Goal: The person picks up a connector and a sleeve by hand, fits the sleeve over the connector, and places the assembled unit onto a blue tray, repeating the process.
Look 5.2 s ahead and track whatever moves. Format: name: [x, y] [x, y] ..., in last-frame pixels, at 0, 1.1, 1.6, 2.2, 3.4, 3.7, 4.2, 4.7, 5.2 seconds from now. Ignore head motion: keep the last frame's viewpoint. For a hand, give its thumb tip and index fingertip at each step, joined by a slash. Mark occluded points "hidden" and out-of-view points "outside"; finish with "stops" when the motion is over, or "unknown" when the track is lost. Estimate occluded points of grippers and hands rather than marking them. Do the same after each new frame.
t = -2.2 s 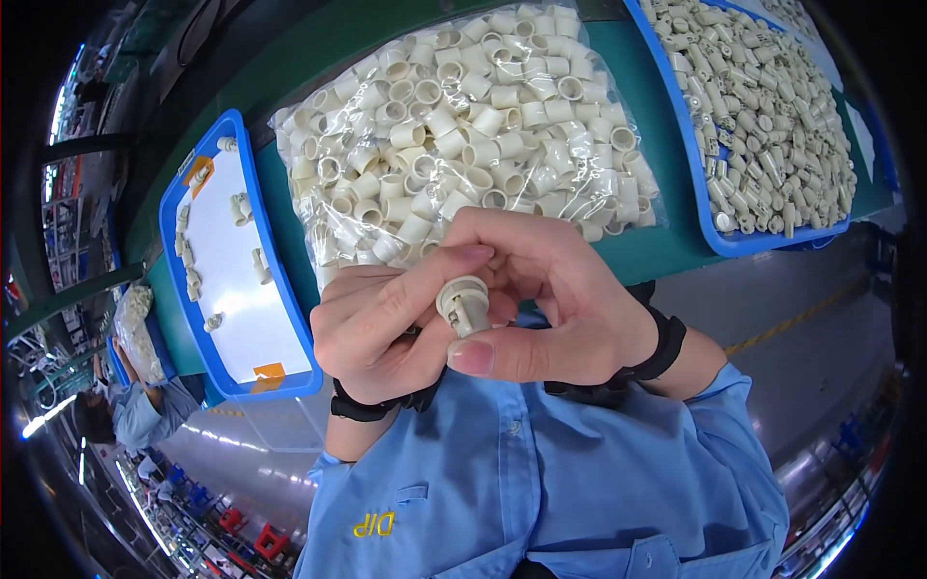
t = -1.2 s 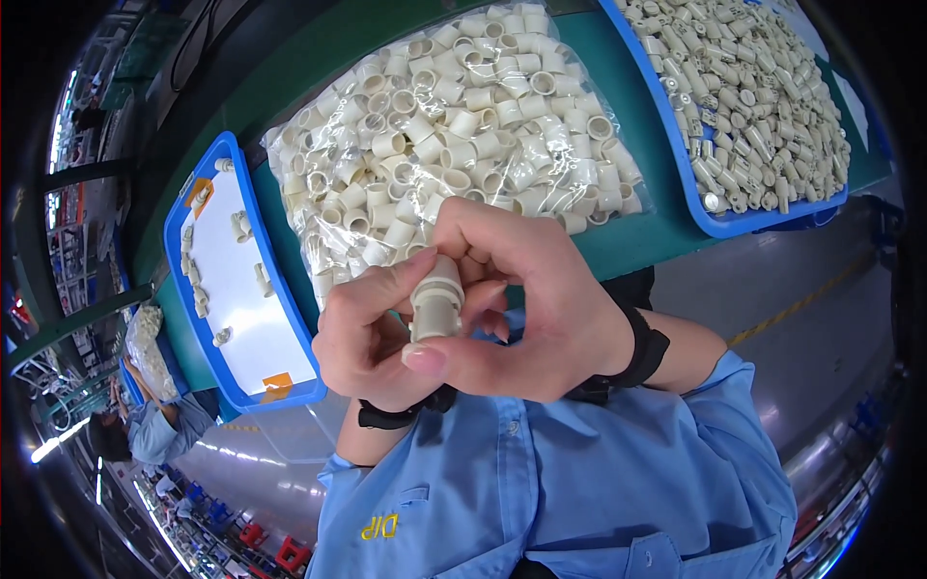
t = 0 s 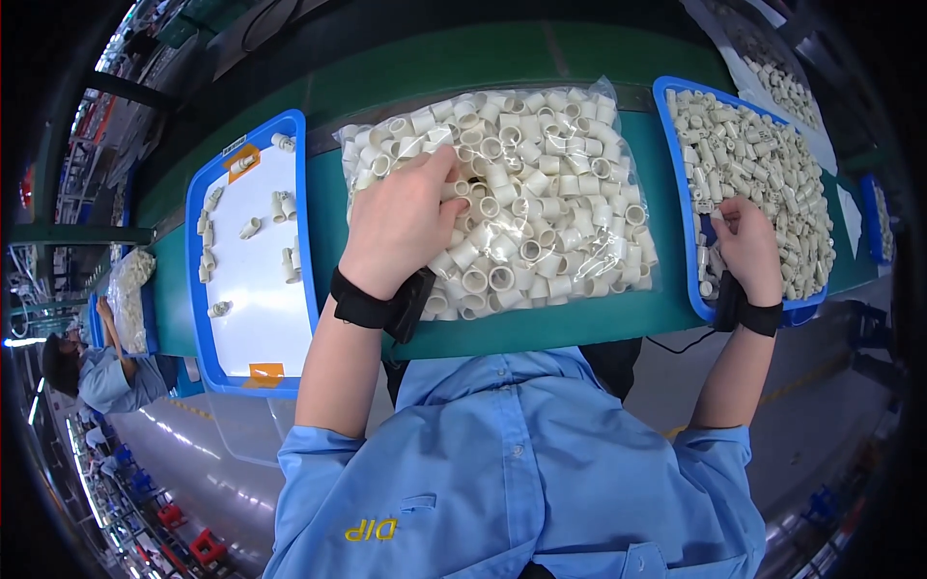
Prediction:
white plastic sleeve: hidden [482, 309] [472, 308] [469, 313] [468, 327] [476, 325] [478, 338] [439, 354] [370, 313]
white cylindrical connector: hidden [519, 331] [504, 336] [488, 349] [480, 362] [481, 354] [485, 359] [443, 368] [361, 298]
left hand: [456, 202]/[451, 169] [510, 302]/[509, 270] [491, 302]/[497, 266] [475, 299]/[508, 264] [480, 307]/[495, 272] [483, 307]/[500, 271] [491, 317]/[507, 283] [476, 344]/[489, 311] [377, 315]/[369, 280]
right hand: [720, 221]/[725, 212] [503, 346]/[512, 299] [503, 355]/[531, 319] [490, 347]/[516, 314] [498, 394]/[499, 286] [488, 389]/[473, 303] [493, 387]/[478, 317] [501, 373]/[480, 314] [685, 254]/[679, 231]

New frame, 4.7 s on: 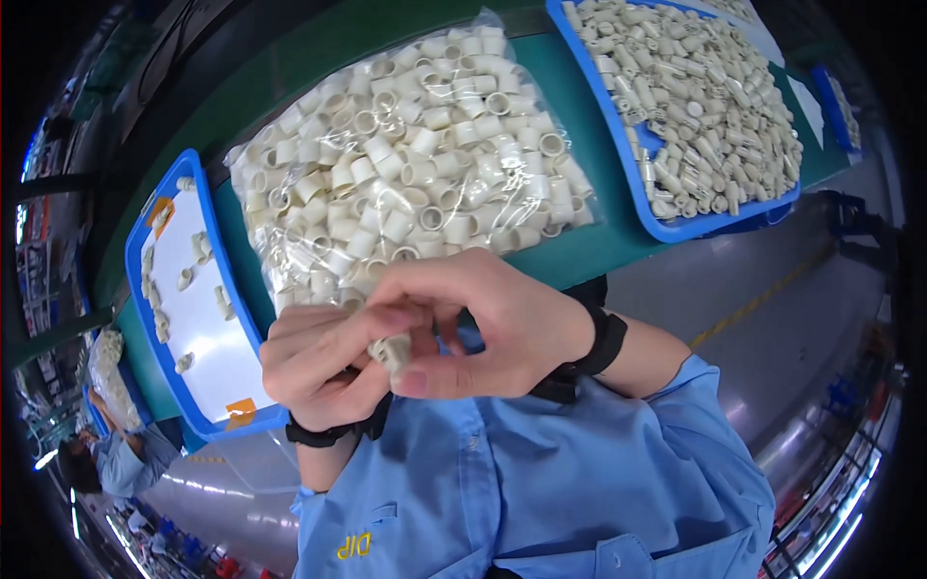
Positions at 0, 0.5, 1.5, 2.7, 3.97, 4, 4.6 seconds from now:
white plastic sleeve: [388, 347] [319, 320] [424, 311] [200, 271] stops
white cylindrical connector: [395, 360] [307, 307] [377, 291] [195, 259] stops
white plastic sleeve: hidden hidden hidden hidden [374, 242] [374, 244] [387, 276]
white cylindrical connector: hidden hidden hidden hidden [445, 253] [442, 259] [430, 275]
left hand: [394, 341]/[391, 305] [292, 337]/[283, 299] [338, 337]/[390, 306] [311, 200]/[303, 187] [384, 258]/[380, 211] [386, 264]/[379, 216] [403, 292]/[385, 236]
right hand: [418, 372]/[386, 309] [624, 176]/[610, 151] [398, 367]/[379, 313] [648, 145]/[652, 132] [446, 280]/[429, 245] [446, 281]/[431, 246] [446, 305]/[411, 249]

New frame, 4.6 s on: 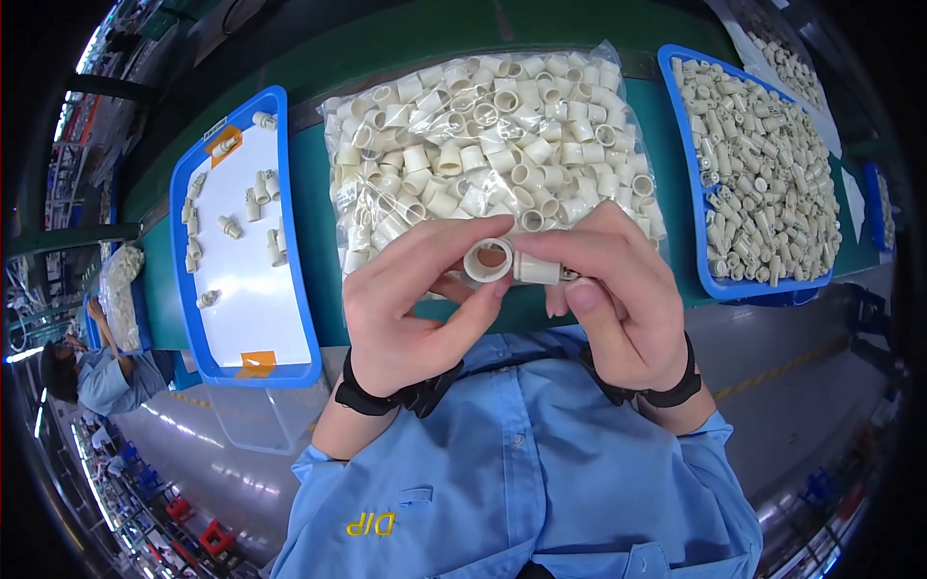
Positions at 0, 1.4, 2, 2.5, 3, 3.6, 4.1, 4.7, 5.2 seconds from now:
white plastic sleeve: [488, 261] [481, 279] [503, 301] [512, 309] [509, 306] [444, 339] [282, 303] [201, 281] [201, 281]
white cylindrical connector: [542, 269] [508, 308] [514, 327] [522, 334] [555, 293] [497, 336] [302, 296] [206, 273] [206, 273]
white cylindrical connector: hidden hidden hidden hidden hidden hidden hidden [739, 194] [545, 307]
left hand: [496, 280]/[500, 222] [468, 276]/[481, 237] [488, 290]/[501, 255] [505, 303]/[508, 265] [521, 315]/[521, 264] [479, 359]/[468, 301] [261, 234]/[249, 221] [409, 177]/[391, 161] [490, 309]/[478, 235]
right hand: [545, 300]/[534, 240] [501, 354]/[523, 286] [497, 394]/[476, 285] [506, 399]/[468, 277] [566, 265]/[480, 331] [715, 272]/[572, 208] [733, 209]/[735, 189] [736, 203]/[742, 185] [538, 342]/[529, 275]

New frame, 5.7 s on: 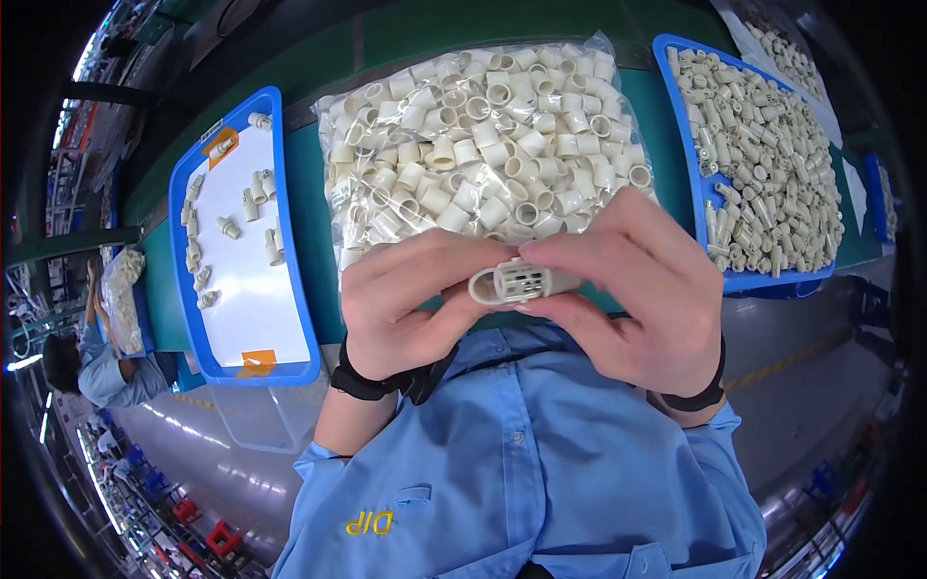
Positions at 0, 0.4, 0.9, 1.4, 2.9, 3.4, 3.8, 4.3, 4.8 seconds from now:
white plastic sleeve: [487, 287] [482, 279] [475, 287] [476, 288] [479, 318] [227, 243] stops
white cylindrical connector: [533, 281] [554, 328] [496, 333] [493, 326] [529, 317] [238, 242] stops
left hand: [500, 286]/[502, 245] [490, 283]/[495, 234] [496, 292]/[476, 249] [494, 279]/[478, 237] [504, 326]/[495, 276] [248, 276]/[232, 265] [407, 179]/[404, 173] [399, 185]/[393, 173] [468, 232]/[477, 230]
right hand: [545, 301]/[551, 249] [537, 338]/[568, 309] [498, 352]/[519, 333] [487, 325]/[520, 305] [588, 279]/[492, 284] [736, 223]/[731, 194] [732, 220]/[719, 193] [729, 210]/[714, 182] [727, 213]/[711, 185]

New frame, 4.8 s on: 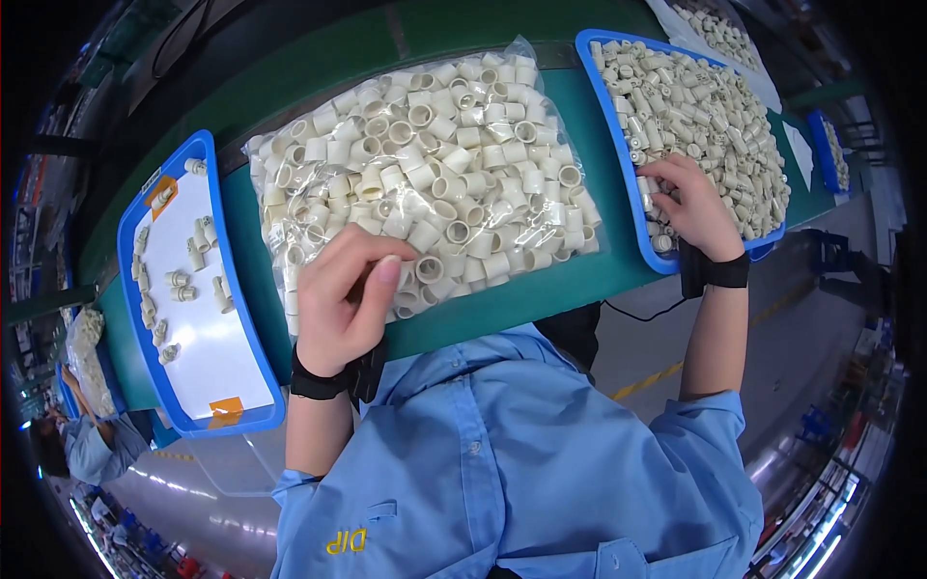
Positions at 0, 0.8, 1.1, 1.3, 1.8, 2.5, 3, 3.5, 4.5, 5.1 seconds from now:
white plastic sleeve: [391, 266] [383, 186] [350, 125] [342, 167] [352, 162] [367, 154] [351, 161] [353, 157] [374, 184] [246, 253]
white cylindrical connector: hidden [490, 190] [444, 86] [374, 98] [378, 192] [362, 178] [375, 184] [372, 176] [381, 199] [240, 238]
left hand: [403, 259]/[412, 255] [388, 196]/[385, 185] [372, 149]/[364, 126] [359, 182]/[351, 158] [361, 168]/[342, 151] [364, 166]/[358, 131] [359, 167]/[341, 131] [349, 161]/[338, 125] [359, 186]/[366, 143] [283, 239]/[266, 214]
right hand: [665, 197]/[645, 172] [489, 193]/[484, 187] [424, 115]/[415, 80] [378, 110]/[362, 75] [378, 190]/[372, 156] [374, 178]/[368, 134] [375, 194]/[368, 158] [378, 181]/[371, 153] [364, 223]/[351, 167] [411, 189]/[402, 141]

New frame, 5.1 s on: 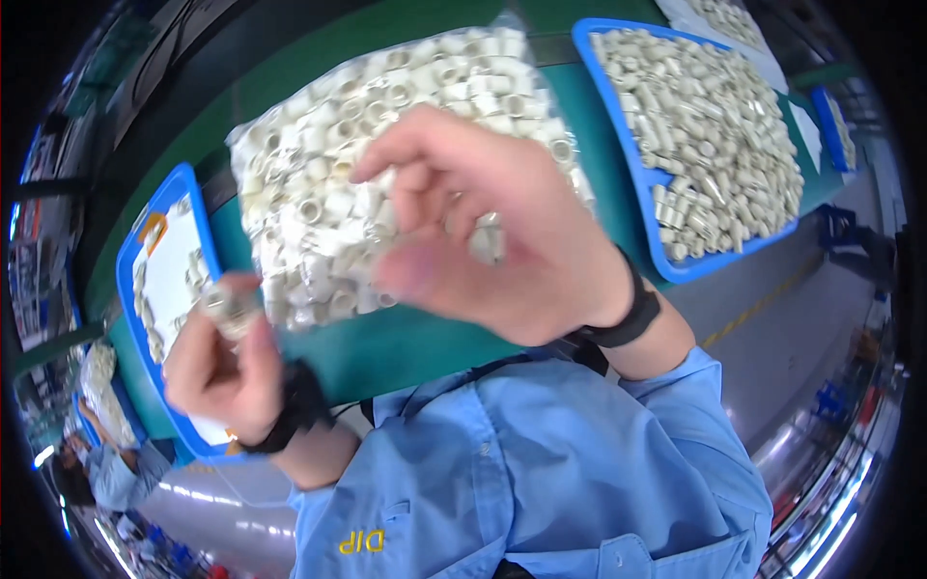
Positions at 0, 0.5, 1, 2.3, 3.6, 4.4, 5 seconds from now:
white plastic sleeve: [232, 316] [236, 424] stops
white cylindrical connector: [223, 303] [238, 414] stops
white plastic sleeve: hidden hidden [351, 155] [338, 188] [340, 186] [353, 191] [363, 213]
white cylindrical connector: hidden hidden [668, 187] [371, 182] [353, 211] [358, 209] [370, 233]
left hand: [265, 303]/[244, 275] [317, 254]/[310, 232] [358, 165]/[354, 150] [346, 196]/[337, 144] [339, 205]/[349, 140] [343, 210]/[360, 153] [350, 219]/[372, 172]
right hand: [388, 252]/[373, 190] [672, 192]/[671, 173] [686, 192]/[668, 168] [358, 203]/[326, 170] [376, 221]/[339, 189] [375, 216]/[340, 176] [342, 268]/[356, 217]

